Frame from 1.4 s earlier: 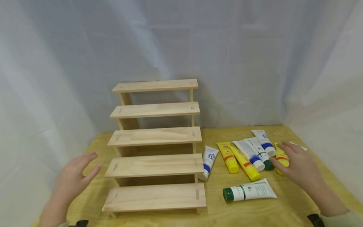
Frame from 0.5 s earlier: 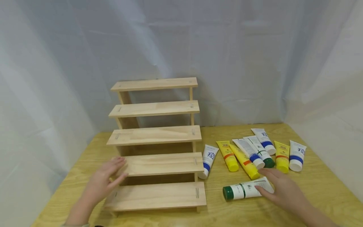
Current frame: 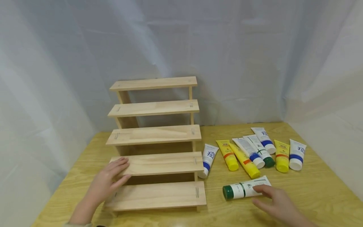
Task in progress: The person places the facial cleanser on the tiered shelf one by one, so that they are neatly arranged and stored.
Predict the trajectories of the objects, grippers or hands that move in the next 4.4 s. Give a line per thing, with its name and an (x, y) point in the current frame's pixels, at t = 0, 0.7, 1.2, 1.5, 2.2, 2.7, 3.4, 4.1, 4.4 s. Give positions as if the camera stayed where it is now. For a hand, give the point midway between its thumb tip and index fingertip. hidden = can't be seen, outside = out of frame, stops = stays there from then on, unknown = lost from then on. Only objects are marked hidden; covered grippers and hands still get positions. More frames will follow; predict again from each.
white tube with green cap: (249, 189) (249, 189) (249, 187) (248, 185) (249, 185) (251, 178) (253, 158) (240, 127) (229, 113)
right hand: (243, 191) (244, 196) (245, 188) (246, 182) (248, 181) (249, 174) (250, 152) (236, 123) (226, 108)

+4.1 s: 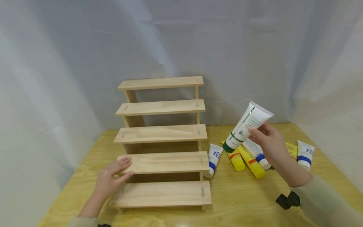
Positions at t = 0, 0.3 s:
white tube with green cap: (247, 127) (235, 113)
right hand: (243, 123) (233, 108)

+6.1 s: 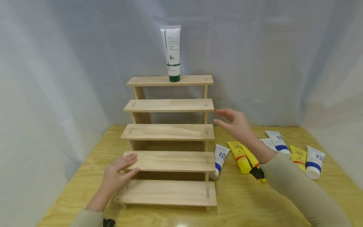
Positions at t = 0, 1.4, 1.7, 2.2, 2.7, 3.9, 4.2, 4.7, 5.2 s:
white tube with blue band: (219, 161) (219, 161) (219, 161) (219, 161) (220, 161) (218, 160) (219, 160) (225, 153) (233, 142)
right hand: (209, 116) (221, 157) (219, 159) (218, 162) (213, 162) (213, 160) (214, 161) (220, 156) (226, 145)

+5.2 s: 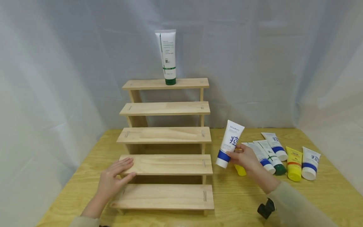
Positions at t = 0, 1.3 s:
white tube with blue band: (229, 144) (226, 112)
right hand: (223, 147) (219, 118)

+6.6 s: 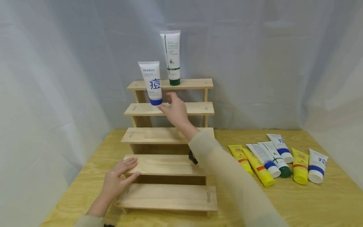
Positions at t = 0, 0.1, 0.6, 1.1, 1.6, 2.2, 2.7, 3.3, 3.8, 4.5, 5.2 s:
right hand: (159, 100) (161, 101) (177, 105) (199, 114) (220, 133) (231, 148) (236, 156) (238, 158) (237, 160) (232, 163) (233, 160)

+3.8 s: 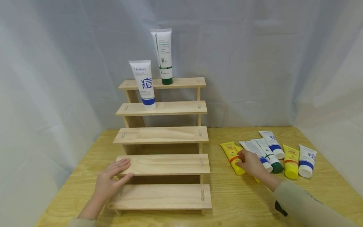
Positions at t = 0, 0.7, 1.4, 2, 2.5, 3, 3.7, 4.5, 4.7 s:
yellow tube with orange stripe: (233, 158) (228, 156) (229, 154) (231, 134) (225, 119) (210, 98) (191, 84) (183, 84) (182, 85)
right hand: (230, 158) (226, 161) (226, 158) (229, 140) (221, 128) (206, 110) (187, 96) (180, 96) (180, 96)

